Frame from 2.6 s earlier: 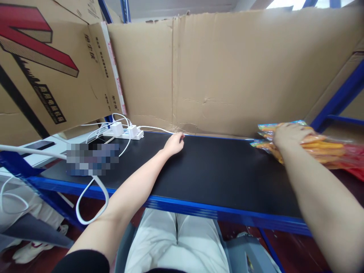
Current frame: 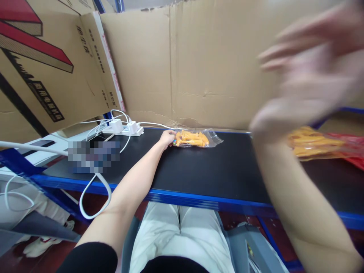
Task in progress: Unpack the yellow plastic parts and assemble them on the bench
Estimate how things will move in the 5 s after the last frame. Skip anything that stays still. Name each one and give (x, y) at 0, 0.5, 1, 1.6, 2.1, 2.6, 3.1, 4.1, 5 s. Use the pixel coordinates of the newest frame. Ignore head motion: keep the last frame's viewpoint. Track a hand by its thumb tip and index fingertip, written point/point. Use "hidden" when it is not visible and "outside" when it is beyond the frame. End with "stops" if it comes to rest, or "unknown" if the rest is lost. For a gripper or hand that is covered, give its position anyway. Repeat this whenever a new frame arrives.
clear plastic bag with colorful header: (196, 138) (196, 136) (190, 133) (193, 127) (195, 129) (193, 125) (196, 124) (186, 122) (195, 133)
first bunch of yellow plastic parts: (192, 139) (190, 136) (190, 136) (193, 130) (193, 134) (193, 130) (196, 132) (192, 134) (192, 134)
left hand: (175, 138)/(177, 134) (180, 130)/(181, 126) (180, 137)/(181, 133) (179, 126)/(180, 126) (182, 134)/(182, 137) (184, 125)/(184, 127) (185, 124)/(185, 125) (181, 120)/(180, 121) (183, 123)/(182, 131)

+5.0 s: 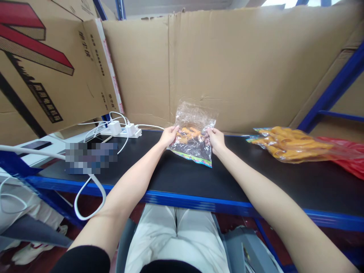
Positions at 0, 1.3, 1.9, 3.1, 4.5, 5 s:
clear plastic bag with colorful header: (192, 135) (196, 132) (194, 139) (182, 138) (153, 119) (153, 127)
left hand: (181, 126)/(180, 134) (176, 129)/(176, 135) (176, 127)/(176, 137) (163, 124)/(164, 126) (148, 134)/(158, 126) (157, 138)/(156, 134)
right hand: (207, 126)/(206, 131) (213, 123)/(214, 129) (210, 124)/(215, 130) (197, 130)/(199, 136) (175, 132)/(174, 129) (175, 140)/(174, 137)

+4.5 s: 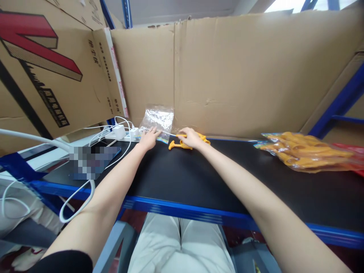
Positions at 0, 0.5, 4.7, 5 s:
clear plastic bag with colorful header: (158, 124) (156, 131) stops
clear plastic bag with colorful header: hidden (292, 139) (305, 143) (304, 140)
first bunch of yellow plastic parts: (189, 142) (193, 139) (201, 140) (201, 140)
second bunch of yellow plastic parts: hidden (294, 140) (311, 146) (307, 143)
left hand: (152, 139)/(162, 130) (160, 143)/(160, 138) (166, 145)/(167, 142) (165, 142)/(164, 141)
right hand: (179, 136)/(178, 133) (179, 145)/(178, 142) (288, 136)/(294, 135) (297, 135)/(298, 134)

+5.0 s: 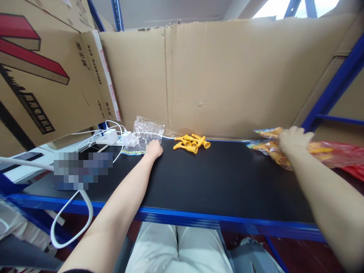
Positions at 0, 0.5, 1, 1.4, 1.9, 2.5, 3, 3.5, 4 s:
clear plastic bag with colorful header: (293, 140) (268, 118) (206, 126) (196, 133) (194, 143) (198, 140) (196, 138) (193, 136) (194, 133)
second bunch of yellow plastic parts: (296, 142) (258, 112) (207, 127) (197, 133) (195, 144) (197, 140) (194, 140) (194, 139) (194, 136)
left hand: (160, 146)/(159, 144) (162, 145)/(159, 144) (165, 143)/(162, 143) (180, 144)/(176, 130) (178, 145)/(183, 135) (182, 141)/(186, 129) (177, 139)/(179, 140) (182, 136)/(177, 131) (182, 135)/(182, 137)
right hand: (287, 135)/(287, 134) (264, 118)/(267, 115) (215, 133)/(210, 125) (211, 140)/(203, 130) (207, 142)/(198, 136) (201, 145)/(200, 131) (198, 144)/(197, 138) (203, 132)/(202, 136) (204, 130)/(202, 135)

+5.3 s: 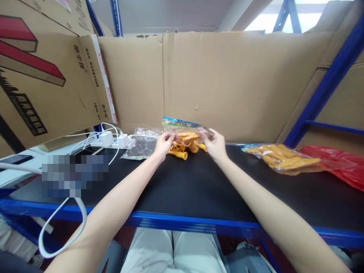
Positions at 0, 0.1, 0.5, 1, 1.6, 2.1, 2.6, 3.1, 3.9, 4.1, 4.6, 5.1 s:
clear plastic bag with colorful header: (185, 134) (186, 134) (189, 138) (191, 127) (191, 130) (187, 130) (186, 149) (186, 148) (188, 149) (188, 151) (187, 159) (187, 158)
second bunch of yellow plastic parts: (188, 140) (189, 142) (192, 146) (192, 153) stops
left hand: (177, 132)/(176, 137) (177, 132)/(178, 134) (180, 138)/(181, 139) (182, 131)/(181, 131) (184, 143)/(180, 131) (165, 130)/(172, 130) (174, 134)/(170, 128) (174, 134)/(173, 137) (170, 137)/(172, 141) (171, 136)/(172, 142) (171, 133)/(170, 142) (168, 130)/(168, 139)
right hand: (200, 132)/(198, 132) (201, 131)/(200, 131) (202, 132)/(201, 129) (211, 124)/(208, 126) (210, 126)/(204, 123) (209, 135)/(205, 126) (201, 135)/(203, 136) (202, 139)/(202, 140) (202, 137)/(208, 139) (202, 140)/(212, 141) (201, 137)/(203, 140) (199, 138)/(207, 142)

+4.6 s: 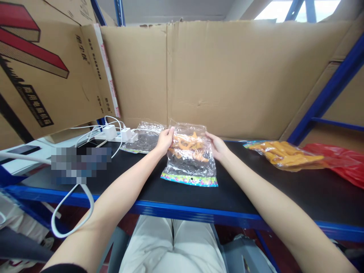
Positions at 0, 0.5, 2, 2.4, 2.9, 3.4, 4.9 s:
clear plastic bag with colorful header: (189, 153) (189, 152) (197, 140) (195, 138) (193, 135) (191, 131) (195, 125)
left hand: (173, 127)/(173, 136) (171, 124)/(171, 134) (185, 135)/(183, 142) (181, 135)/(177, 141) (173, 131)/(171, 139) (169, 129)/(170, 134) (180, 134)/(177, 126)
right hand: (204, 132)/(205, 134) (202, 133)/(209, 137) (214, 128)/(219, 133) (211, 129)/(218, 134) (209, 129)/(211, 136) (207, 129)/(207, 136) (209, 130)/(208, 134)

